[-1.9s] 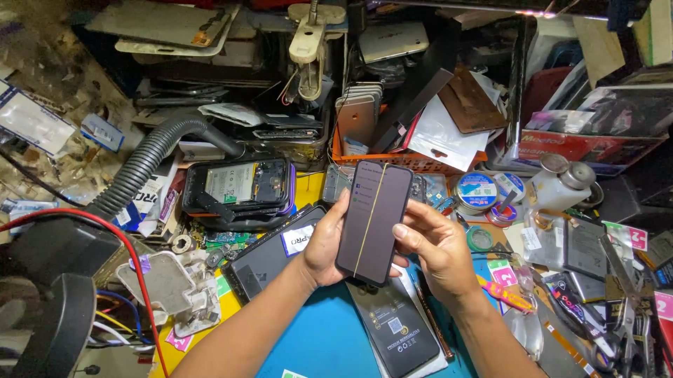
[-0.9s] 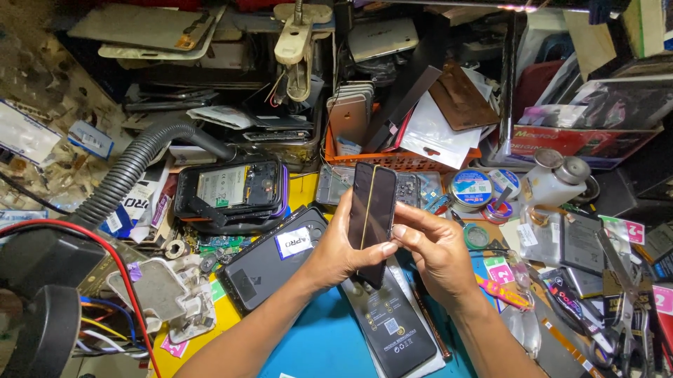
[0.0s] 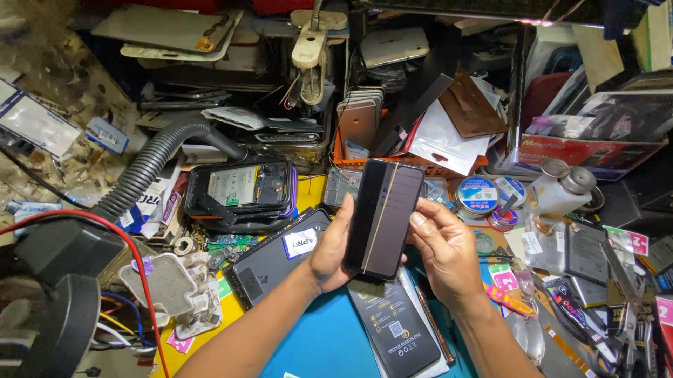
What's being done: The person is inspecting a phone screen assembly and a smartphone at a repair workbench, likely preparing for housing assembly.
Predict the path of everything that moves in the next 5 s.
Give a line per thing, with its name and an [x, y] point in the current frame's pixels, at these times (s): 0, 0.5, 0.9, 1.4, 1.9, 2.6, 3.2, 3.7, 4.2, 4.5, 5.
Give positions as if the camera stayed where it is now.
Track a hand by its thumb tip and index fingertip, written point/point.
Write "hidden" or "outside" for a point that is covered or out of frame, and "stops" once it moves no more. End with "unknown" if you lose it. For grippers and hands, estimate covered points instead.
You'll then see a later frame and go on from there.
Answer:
black smartphone with a yellow rubber band: [383, 219] [377, 221] [376, 221] [387, 217] [380, 222] [380, 222] [378, 220] [381, 219] [368, 208] [360, 201] [368, 206]
left hand: [351, 198]/[401, 201] [349, 196]/[402, 215] [346, 194]/[393, 204] [360, 203]/[392, 190] [409, 253]/[372, 181] [406, 248]/[375, 180] [349, 195]/[405, 217] [350, 199]/[406, 216] [337, 190]/[386, 190] [326, 185]/[387, 195] [333, 189]/[383, 187]
right hand: [411, 216]/[403, 195] [405, 221]/[399, 199] [388, 230]/[392, 205] [418, 215]/[413, 200] [399, 225]/[400, 197] [401, 227]/[401, 198] [409, 222]/[401, 199] [405, 223]/[425, 188] [378, 238]/[381, 210] [374, 245]/[366, 232] [381, 236]/[384, 210]

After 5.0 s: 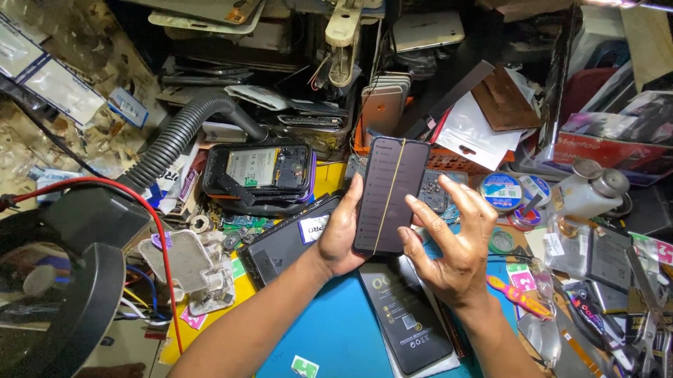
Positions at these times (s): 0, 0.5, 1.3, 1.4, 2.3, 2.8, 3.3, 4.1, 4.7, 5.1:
black smartphone with a yellow rubber band: [391, 196] [395, 200] [395, 201] [395, 201] [398, 202] [405, 210] [396, 202] stops
left hand: [357, 176]/[408, 178] [362, 180]/[410, 181] [363, 180]/[420, 192] [363, 180]/[420, 193] [368, 183]/[416, 187] [376, 190]/[424, 198] [364, 181]/[422, 197] [362, 179]/[417, 189] stops
right hand: [405, 227]/[410, 201] [392, 234]/[401, 203] [410, 224]/[435, 185] [409, 223]/[434, 183] [406, 229]/[438, 177] [423, 220]/[445, 186] [396, 237]/[434, 176] [404, 231]/[432, 175] stops

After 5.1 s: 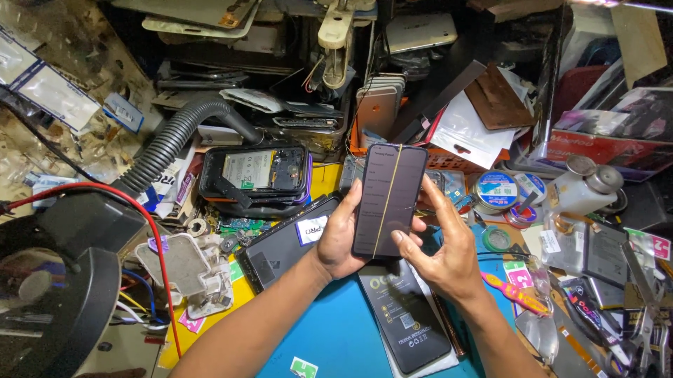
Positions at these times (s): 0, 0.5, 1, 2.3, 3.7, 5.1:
right hand: [398, 234]/[428, 177] [396, 238]/[426, 176] [392, 243]/[427, 175] [396, 233]/[428, 176] [409, 222]/[432, 180] [382, 246]/[428, 174]

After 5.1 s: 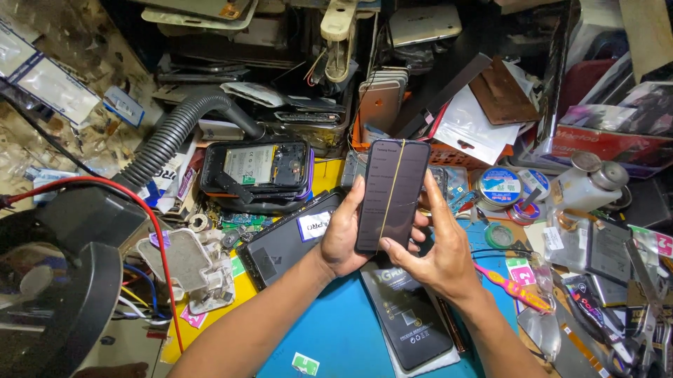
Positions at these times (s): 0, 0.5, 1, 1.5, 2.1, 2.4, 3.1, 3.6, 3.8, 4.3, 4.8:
black smartphone with a yellow rubber band: [392, 196] [392, 198] [393, 197] [389, 195] [384, 189] [384, 190] [412, 217] [414, 219] [407, 213] [391, 197] [390, 197]
left hand: [359, 175]/[419, 195] [358, 176]/[419, 195] [357, 174]/[419, 194] [353, 171]/[417, 194] [350, 167]/[414, 192] [349, 166]/[415, 191] [384, 191]/[431, 201] [386, 193]/[434, 203] [378, 189]/[430, 196] [358, 174]/[410, 177] [356, 172]/[408, 176]
right hand: [385, 242]/[432, 169] [389, 239]/[431, 172] [394, 234]/[432, 171] [395, 238]/[429, 171] [399, 246]/[421, 172] [390, 255]/[420, 172] [398, 229]/[430, 181] [414, 231]/[439, 181] [419, 224]/[446, 179] [397, 234]/[398, 211] [404, 230]/[408, 209]

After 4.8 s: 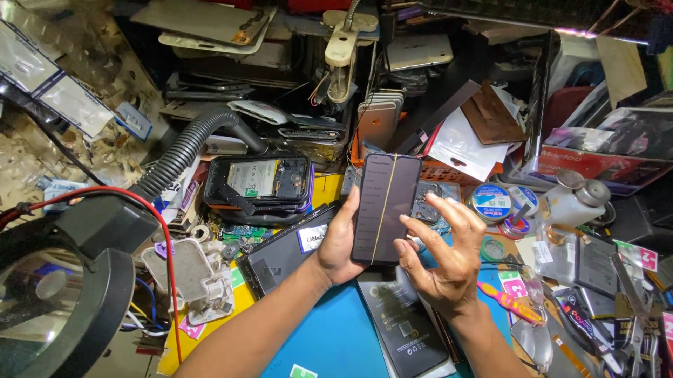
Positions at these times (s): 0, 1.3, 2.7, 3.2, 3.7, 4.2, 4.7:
right hand: [401, 242]/[404, 222] [403, 235]/[403, 217] [398, 239]/[394, 224] [371, 253]/[373, 226] [373, 253]/[378, 225] [378, 252]/[386, 221] [391, 240]/[393, 215]

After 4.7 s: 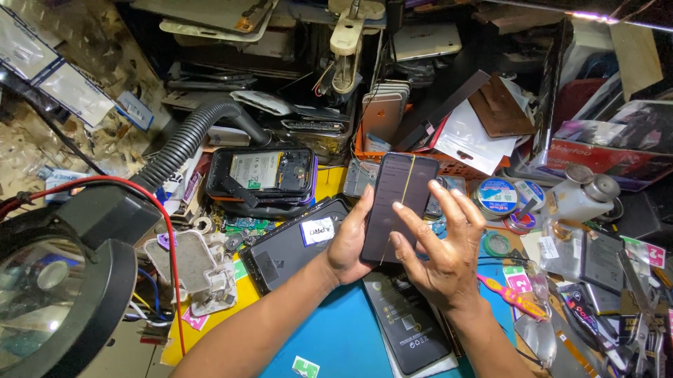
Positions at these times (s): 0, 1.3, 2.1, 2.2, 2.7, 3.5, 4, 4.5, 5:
black smartphone with a yellow rubber band: [400, 209] [387, 197] [401, 210] [403, 213] [412, 224] [398, 208] [411, 223] [414, 227] [400, 210]
left hand: [368, 186]/[414, 187] [353, 177]/[408, 184] [370, 187]/[424, 198] [375, 189]/[426, 207] [384, 196]/[431, 210] [368, 185]/[419, 192] [385, 196]/[428, 212] [388, 200]/[431, 210] [370, 187]/[422, 192]
right hand: [395, 233]/[398, 208] [376, 254]/[374, 235] [407, 229]/[419, 201] [409, 228]/[423, 199] [418, 226]/[437, 190] [411, 230]/[415, 206] [410, 224]/[424, 191] [413, 226]/[430, 189] [386, 240]/[387, 215]

